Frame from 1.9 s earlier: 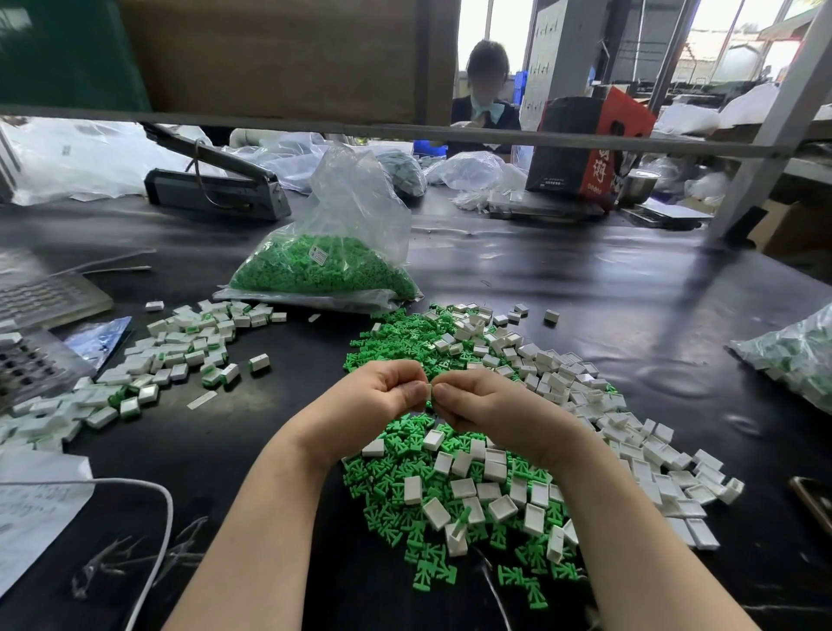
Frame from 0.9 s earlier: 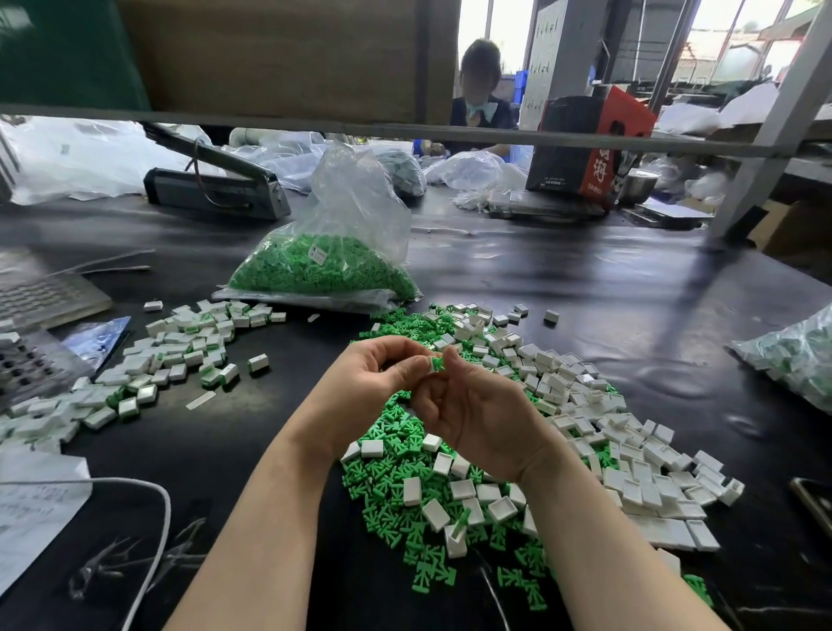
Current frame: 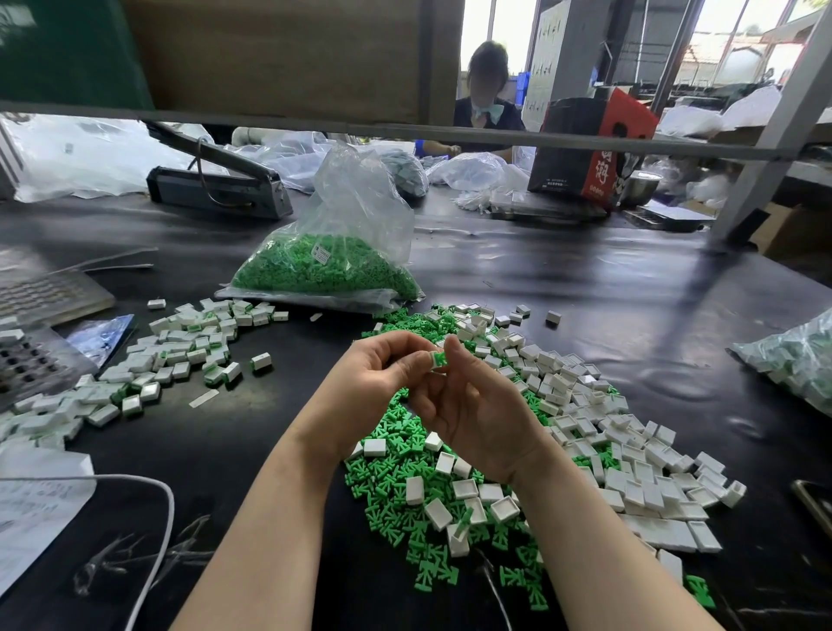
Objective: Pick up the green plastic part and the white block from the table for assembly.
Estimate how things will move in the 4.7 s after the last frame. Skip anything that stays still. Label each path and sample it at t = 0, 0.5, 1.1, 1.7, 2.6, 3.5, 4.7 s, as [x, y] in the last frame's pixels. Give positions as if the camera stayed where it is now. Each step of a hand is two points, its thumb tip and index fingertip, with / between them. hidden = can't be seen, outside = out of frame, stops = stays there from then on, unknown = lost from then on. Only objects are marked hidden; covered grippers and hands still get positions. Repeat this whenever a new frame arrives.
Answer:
green plastic clip: [439, 359] [437, 361] [435, 360] [439, 364] [438, 355] [450, 342] [433, 349]
left hand: [432, 356]/[443, 360] [430, 361]/[442, 362] [426, 361]/[438, 362] [429, 363]/[439, 363] [432, 364]/[433, 356] [419, 347]/[420, 336] [419, 330]/[427, 351]
right hand: [443, 339]/[405, 373] [439, 342]/[411, 370] [439, 341]/[411, 376] [440, 344]/[415, 370] [442, 343]/[442, 379] [453, 340]/[447, 368] [436, 350]/[440, 377]

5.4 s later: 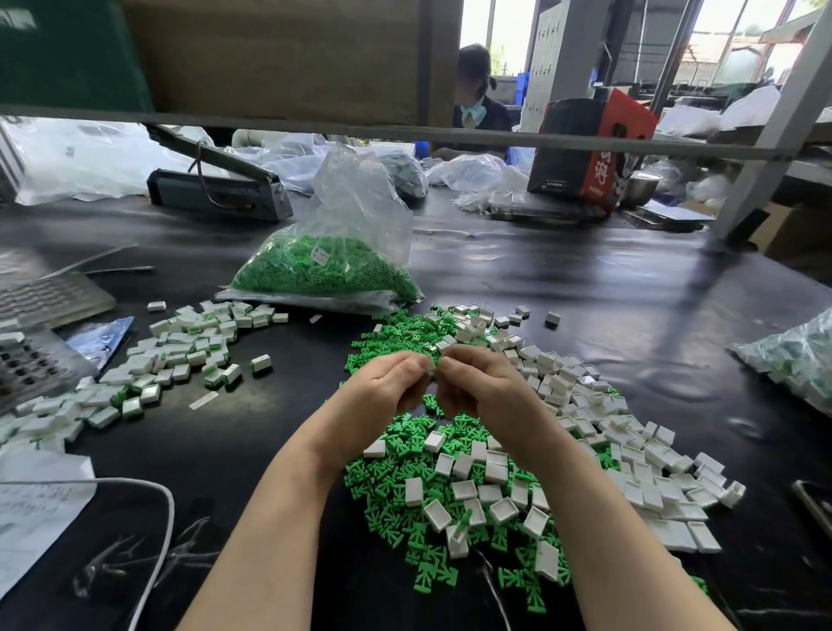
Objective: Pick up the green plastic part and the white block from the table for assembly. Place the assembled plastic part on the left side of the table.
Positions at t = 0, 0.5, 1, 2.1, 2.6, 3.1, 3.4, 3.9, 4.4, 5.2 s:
left hand: [424, 358]/[432, 387] [428, 367]/[418, 395] [426, 366]/[425, 394] [429, 359]/[436, 354] [432, 353]/[442, 350] [432, 356]/[447, 357] [429, 358]/[442, 359] [433, 357]/[447, 356] [405, 360]/[415, 351] [409, 364]/[417, 362]
right hand: [440, 364]/[440, 384] [438, 370]/[446, 396] [438, 364]/[447, 400] [443, 340]/[437, 389] [441, 338]/[409, 375] [441, 339]/[418, 371] [440, 339]/[414, 378] [439, 339]/[416, 372] [436, 471]/[421, 444] [506, 378]/[508, 371]

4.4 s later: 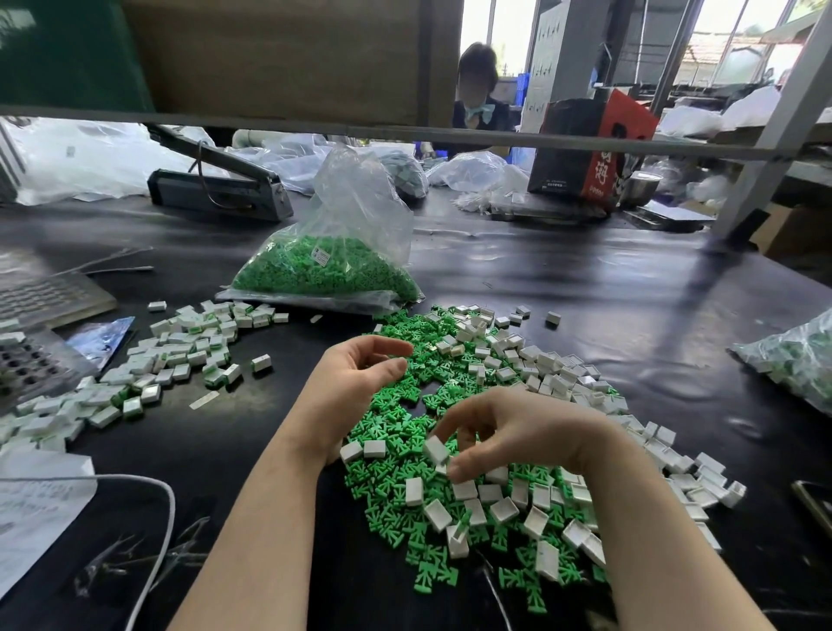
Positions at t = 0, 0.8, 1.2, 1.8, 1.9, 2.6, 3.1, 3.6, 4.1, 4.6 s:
small white block: hidden hidden [442, 358] [410, 342] [409, 345] [413, 350] [429, 357] [417, 351] [434, 350] [431, 353]
left hand: [405, 360]/[415, 351] [409, 364]/[417, 362] [452, 370]/[441, 354] [409, 342]/[422, 341] [407, 344]/[422, 339] [416, 352]/[412, 347] [439, 363]/[427, 358] [426, 354]/[418, 352] [439, 350]/[434, 350] [433, 356]/[432, 353]
right hand: [436, 471]/[421, 444] [506, 378]/[508, 371] [438, 369]/[443, 354] [449, 391]/[437, 371] [444, 393]/[432, 376] [454, 383]/[448, 381] [443, 349]/[446, 338] [426, 360]/[427, 351] [451, 336]/[454, 338] [442, 351]/[442, 353]

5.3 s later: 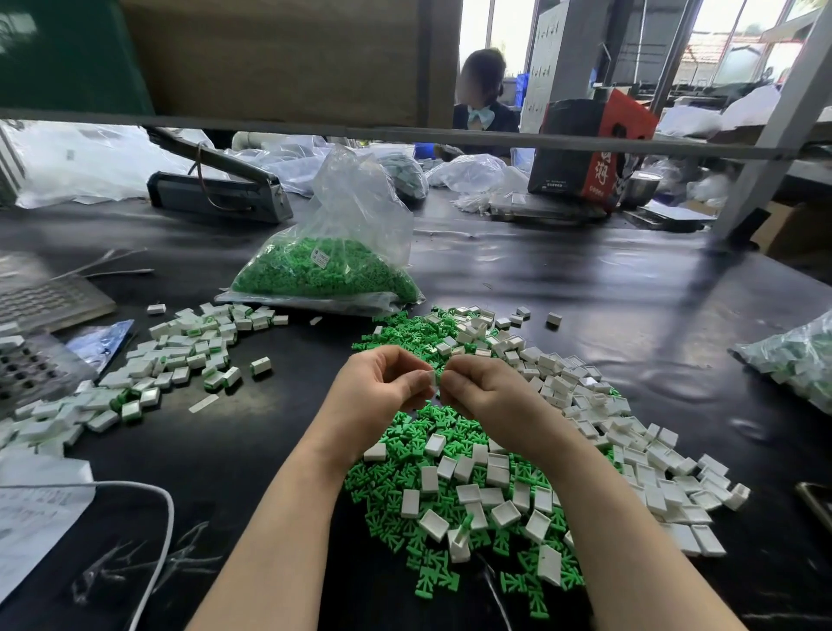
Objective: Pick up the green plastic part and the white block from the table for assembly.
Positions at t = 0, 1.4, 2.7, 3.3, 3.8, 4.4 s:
small white block: [432, 376] [436, 371] [440, 356] [439, 351] [432, 356] [335, 355]
green plastic clip: [437, 373] [440, 368] [446, 355] [445, 351] [434, 351] [330, 350]
left hand: [426, 376]/[430, 377] [433, 374]/[438, 374] [437, 360]/[447, 351] [439, 356]/[445, 351] [430, 362]/[430, 355] [336, 355]/[339, 360]
right hand: [438, 377]/[447, 403] [439, 362]/[447, 395] [450, 330]/[420, 365] [452, 331]/[418, 372] [435, 363]/[435, 363] [472, 363]/[470, 367]

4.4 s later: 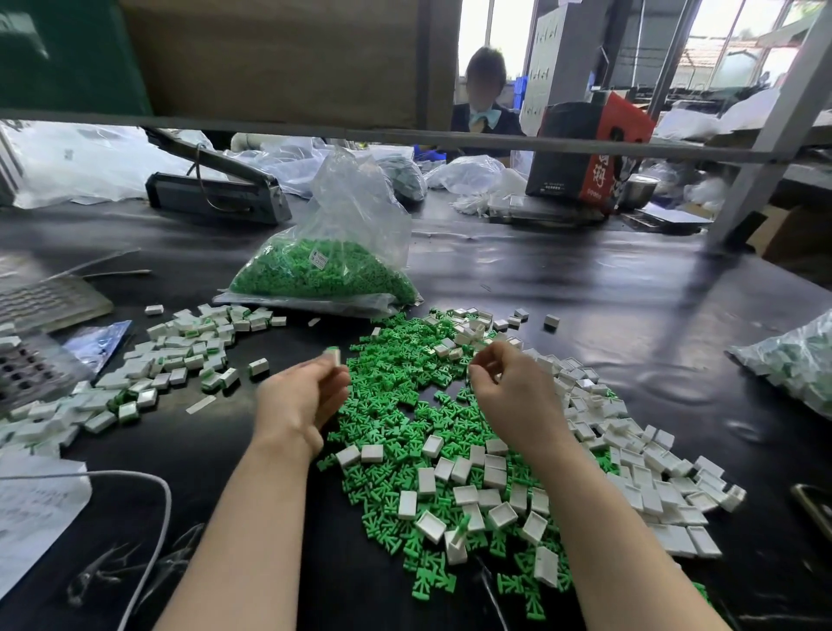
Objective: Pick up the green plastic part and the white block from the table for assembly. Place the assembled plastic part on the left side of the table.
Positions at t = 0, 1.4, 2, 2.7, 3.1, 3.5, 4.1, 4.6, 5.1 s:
small white block: [333, 356] [265, 356] stops
small white block: hidden [443, 367] [394, 342] [390, 341] [388, 343] [393, 345] [430, 354] stops
green plastic clip: hidden hidden hidden hidden hidden [425, 397] [442, 350] stops
left hand: [334, 356]/[337, 361] [435, 368]/[437, 367] [394, 343]/[399, 331] [391, 345]/[392, 334] [391, 349]/[386, 336] [397, 349]/[394, 339] [438, 358]/[437, 349] stops
right hand: [470, 365]/[468, 369] [438, 363]/[442, 350] [442, 410]/[432, 392] [439, 414]/[429, 408] [416, 426]/[419, 414] [421, 398]/[428, 398] [447, 340]/[448, 342] [451, 336]/[453, 341] [444, 340]/[446, 343]

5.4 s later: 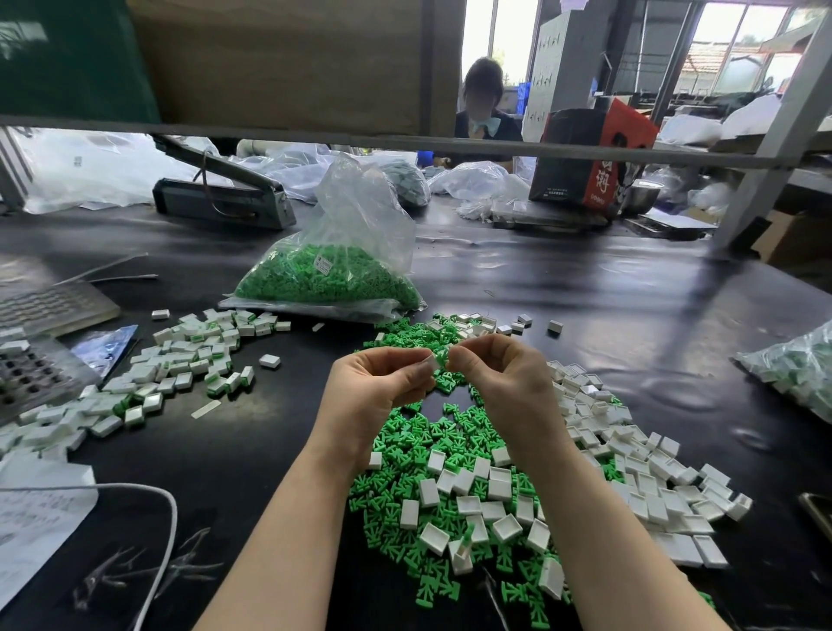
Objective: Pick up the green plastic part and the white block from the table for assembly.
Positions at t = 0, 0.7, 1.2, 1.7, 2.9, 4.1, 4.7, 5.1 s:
small white block: [432, 362] [431, 360] [434, 359] [434, 358] [435, 384] stops
green plastic clip: [443, 358] [441, 357] [445, 356] [445, 356] [440, 381] stops
left hand: [439, 367]/[436, 358] [439, 363]/[436, 357] [439, 363]/[437, 355] [440, 362]/[438, 353] [431, 385]/[433, 385] [431, 384]/[438, 378] [442, 377]/[444, 379] [438, 380]/[444, 386]
right hand: [447, 351]/[451, 353] [446, 348]/[450, 350] [452, 348]/[450, 353] [453, 348]/[450, 354] [440, 379]/[450, 407] [443, 375]/[446, 407] [450, 361]/[424, 396] [444, 366]/[423, 390]

